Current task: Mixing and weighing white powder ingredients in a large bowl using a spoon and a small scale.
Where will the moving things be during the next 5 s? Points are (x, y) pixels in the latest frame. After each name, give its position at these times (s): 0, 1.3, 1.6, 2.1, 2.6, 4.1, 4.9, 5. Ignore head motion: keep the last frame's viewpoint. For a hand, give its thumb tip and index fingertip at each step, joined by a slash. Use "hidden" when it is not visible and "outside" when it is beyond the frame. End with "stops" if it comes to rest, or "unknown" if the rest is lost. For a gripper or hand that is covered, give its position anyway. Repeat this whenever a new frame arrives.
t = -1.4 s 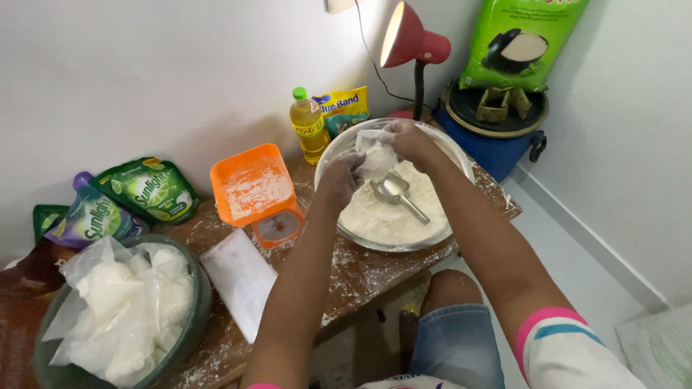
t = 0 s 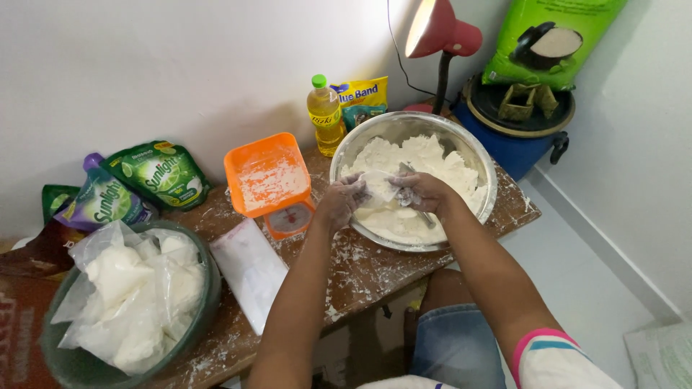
metal scoop: (416, 205) (416, 205) (416, 205) (416, 205) (416, 205) (410, 184) (422, 193) (425, 206)
left hand: (366, 179)/(365, 174) (352, 180)/(352, 181) (352, 179)/(350, 180) (359, 193)/(354, 193) (367, 178)/(362, 179) (370, 182)/(366, 189) (359, 176)/(361, 183) (363, 176)/(364, 182)
right hand: (385, 179)/(387, 184) (392, 169)/(389, 164) (395, 175)/(394, 166) (394, 176)/(394, 169) (388, 168)/(386, 169) (420, 212)/(424, 211) (452, 202)/(447, 198) (459, 207)/(450, 203)

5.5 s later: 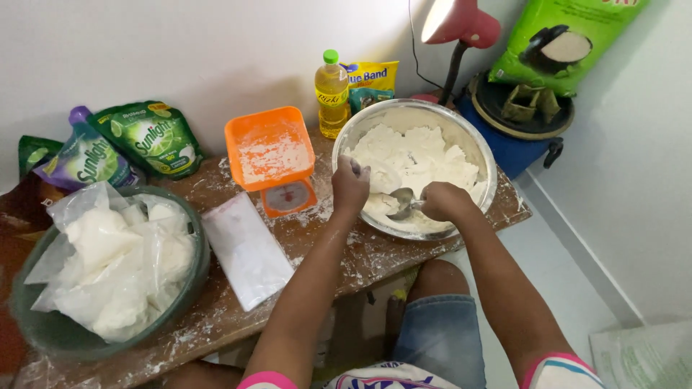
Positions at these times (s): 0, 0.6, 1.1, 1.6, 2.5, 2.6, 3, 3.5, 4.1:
small clear plastic bag of flour: (381, 179) (380, 183) (379, 187) (381, 179) (373, 178) (374, 178) (379, 175) (375, 179) (379, 162)
metal scoop: (405, 204) (433, 194) (415, 183) (398, 167) (377, 157) (387, 152) (408, 186) (402, 186) (402, 186)
left hand: (368, 169)/(357, 168) (368, 162)/(365, 165) (371, 166)/(369, 166) (376, 165)/(375, 163) (359, 162)/(359, 162) (357, 162)/(357, 162) (360, 162)/(361, 164) (360, 161)/(359, 164) (358, 145)/(360, 149)
right hand: (424, 206)/(425, 209) (463, 197)/(461, 193) (442, 183)/(441, 184) (419, 161)/(421, 156) (409, 150)/(411, 147) (420, 152)/(427, 147) (428, 200)/(431, 192) (389, 188)/(390, 177) (397, 155)/(396, 154)

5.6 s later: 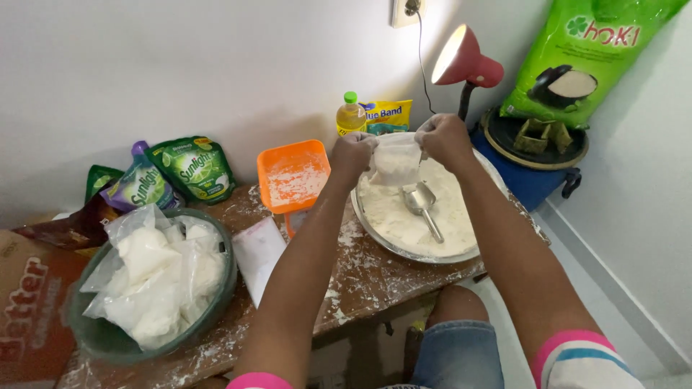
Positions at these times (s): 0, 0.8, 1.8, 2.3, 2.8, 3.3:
small clear plastic bag of flour: (397, 160) (349, 128) (299, 162) (300, 161) (301, 178) (301, 181)
left hand: (375, 142)/(376, 142) (317, 104)/(320, 105) (270, 152)/(270, 152) (276, 159)/(273, 158) (283, 207)/(278, 199) (310, 326)/(307, 310)
right hand: (422, 136)/(417, 135) (368, 97)/(367, 95) (311, 139)/(312, 136) (316, 145)/(318, 145) (325, 189)/(327, 172) (367, 307)/(364, 293)

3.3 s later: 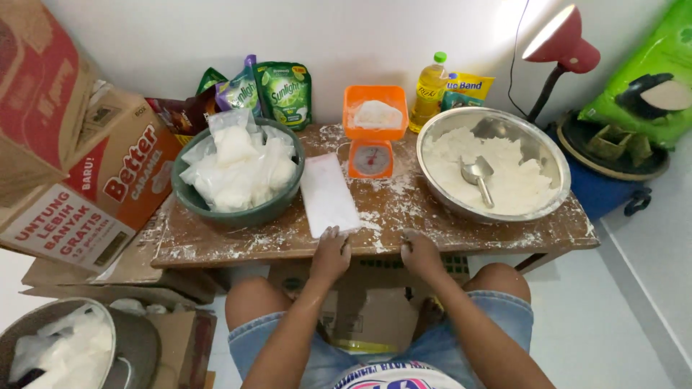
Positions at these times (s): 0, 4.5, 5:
left hand: (347, 245)/(347, 234) (364, 270)/(365, 248) (365, 271)/(365, 250)

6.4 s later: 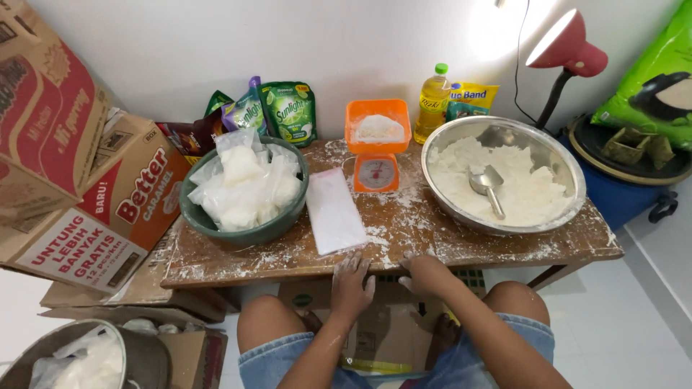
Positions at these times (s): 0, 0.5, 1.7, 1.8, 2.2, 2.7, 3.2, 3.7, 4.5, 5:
small clear plastic bag of flour: (378, 129) (378, 129) (379, 110) (380, 106) (430, 87) (485, 121) (464, 178) stops
metal scoop: (488, 185) (488, 185) (488, 185) (488, 185) (488, 185) (488, 185) (488, 185) (489, 180) (534, 164) (496, 165)
left hand: (372, 277)/(369, 260) (366, 173)/(360, 171) (362, 87)/(359, 91) (364, 81)/(362, 84) (419, 48)/(419, 56) (473, 91)/(467, 96) (461, 164)/(453, 161) (453, 158)/(448, 170) (451, 166)/(458, 163) (449, 171)/(454, 155)
right hand: (404, 281)/(406, 269) (397, 168)/(404, 155) (395, 88)/(400, 89) (399, 82)/(404, 85) (454, 60)/(458, 66) (511, 93)/(514, 97) (480, 160)/(482, 161) (492, 207)/(493, 207) (555, 180)/(555, 186) (513, 183)/(513, 184)

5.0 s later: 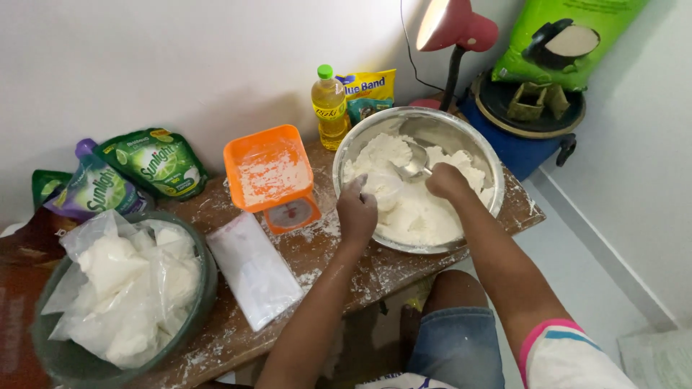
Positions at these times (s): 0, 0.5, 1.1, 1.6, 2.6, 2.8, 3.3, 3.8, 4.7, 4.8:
small clear plastic bag of flour: (382, 194) (384, 195) (381, 193) (381, 192) (385, 190) (382, 190) (385, 196) (386, 189) (384, 130) (384, 119)
metal scoop: (413, 163) (410, 164) (411, 180) (396, 180) (417, 185) (411, 196) (407, 217) stops
left hand: (365, 196)/(366, 174) (368, 192)/(371, 178) (364, 186)/(363, 164) (372, 186)/(365, 166) (368, 189)/(372, 185) (360, 180)/(362, 178) (369, 181)/(367, 184) (373, 175)/(365, 167) (355, 107)/(356, 108) (355, 96)/(356, 94)
right hand: (434, 182)/(434, 179) (427, 177)/(429, 175) (447, 179)/(444, 173) (447, 175)/(431, 159) (435, 197)/(433, 193) (428, 209)/(428, 194) (394, 182)/(400, 182) (398, 163)/(398, 165) (411, 102)/(412, 103) (414, 88)/(413, 89)

